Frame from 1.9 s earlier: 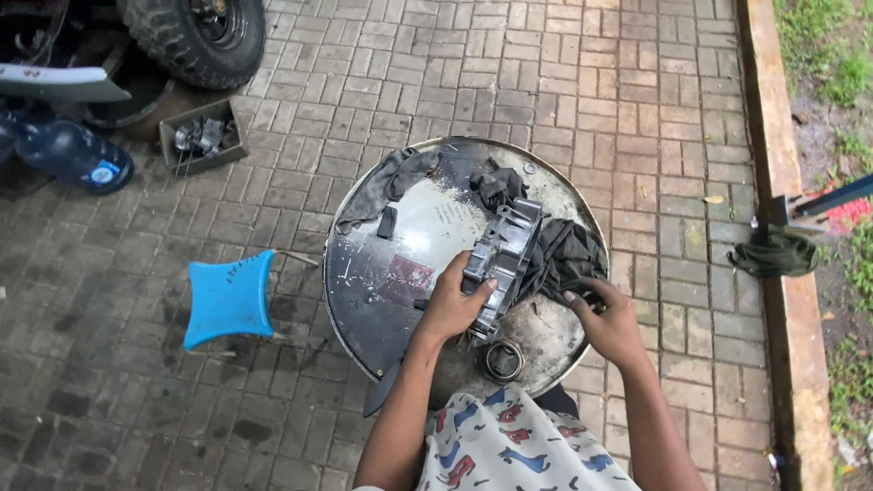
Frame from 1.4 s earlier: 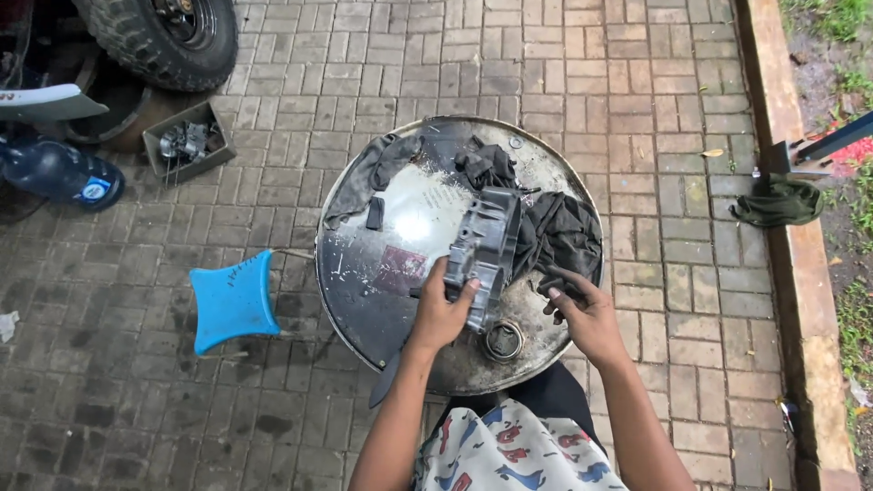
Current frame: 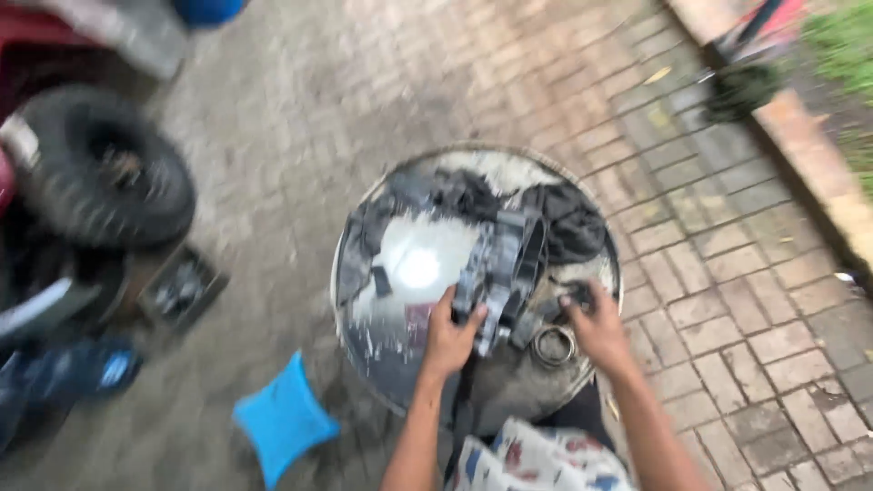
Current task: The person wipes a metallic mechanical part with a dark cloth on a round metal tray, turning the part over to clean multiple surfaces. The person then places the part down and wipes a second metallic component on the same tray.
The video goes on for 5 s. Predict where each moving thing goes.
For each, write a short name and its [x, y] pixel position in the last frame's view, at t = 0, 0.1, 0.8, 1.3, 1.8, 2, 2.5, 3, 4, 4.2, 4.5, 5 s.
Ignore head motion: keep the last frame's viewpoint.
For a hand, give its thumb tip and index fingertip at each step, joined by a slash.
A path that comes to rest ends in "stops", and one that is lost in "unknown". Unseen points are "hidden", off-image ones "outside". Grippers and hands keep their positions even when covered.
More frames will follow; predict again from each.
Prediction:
silver engine crankcase half: [499, 277] [488, 289] [413, 281] [395, 307] [396, 289] [402, 287] [386, 287] [383, 284] stops
small dark scrubbing pad: [577, 295] [566, 314] [523, 379] [451, 404] [453, 385] [458, 377] [473, 328] [481, 309] [477, 307] [480, 303] [457, 291] [421, 265]
black bristle brush: [465, 386] [465, 386] [465, 386] [443, 388] [447, 381] stops
left hand: [483, 304]/[463, 285] [472, 310]/[462, 291] [379, 290]/[374, 281] [358, 320]/[356, 305] [360, 279]/[365, 273] [352, 277]/[358, 274] [347, 283]/[337, 292] [342, 272]/[325, 283] [369, 219]/[368, 216] [351, 194]/[349, 191] [363, 201]/[356, 180] [362, 202]/[352, 181]
right hand: [562, 297]/[569, 286] [553, 315]/[563, 300] [508, 375]/[532, 360] [423, 410]/[450, 384] [427, 390]/[452, 383] [435, 379]/[452, 368] [452, 324]/[474, 323] [461, 302]/[476, 306] [456, 310]/[483, 298] [460, 303]/[484, 296] [436, 278]/[448, 280] [400, 259]/[417, 257]

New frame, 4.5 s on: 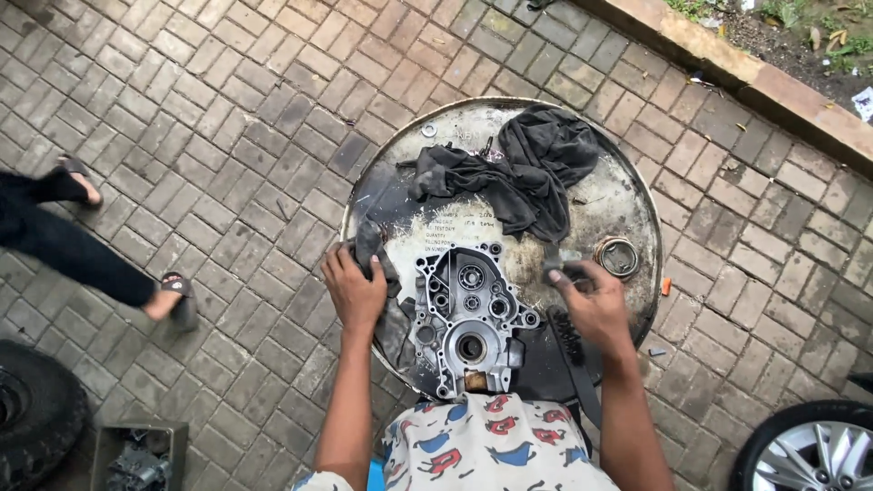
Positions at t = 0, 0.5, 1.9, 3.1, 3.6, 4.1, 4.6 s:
small dark scrubbing pad: [573, 273] [515, 275] [458, 265] [466, 268] [463, 269] [463, 263] [463, 272]
left hand: [375, 261]/[352, 245] [378, 262]/[351, 249] [440, 262]/[428, 252] [425, 249]/[425, 251] stops
right hand: [542, 276]/[550, 270] [491, 285]/[501, 271] [450, 276]/[446, 270] [458, 278]/[463, 274] [454, 277]/[458, 272] [456, 276]/[456, 270] [453, 285]/[456, 281]

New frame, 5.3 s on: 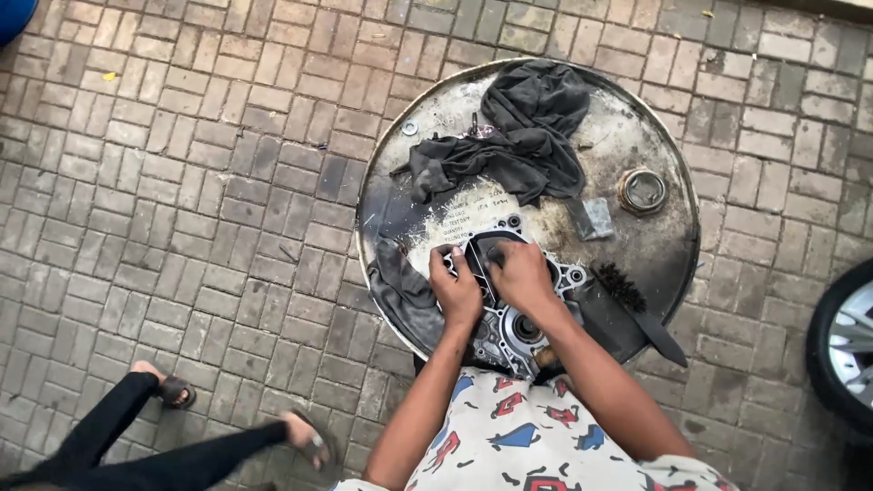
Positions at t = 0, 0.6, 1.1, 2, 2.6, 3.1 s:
right hand: [487, 269]/[488, 265] [490, 257]/[494, 258] [487, 264]/[489, 253] [493, 273]/[499, 256] [494, 258]/[483, 247] [494, 263]/[489, 263]

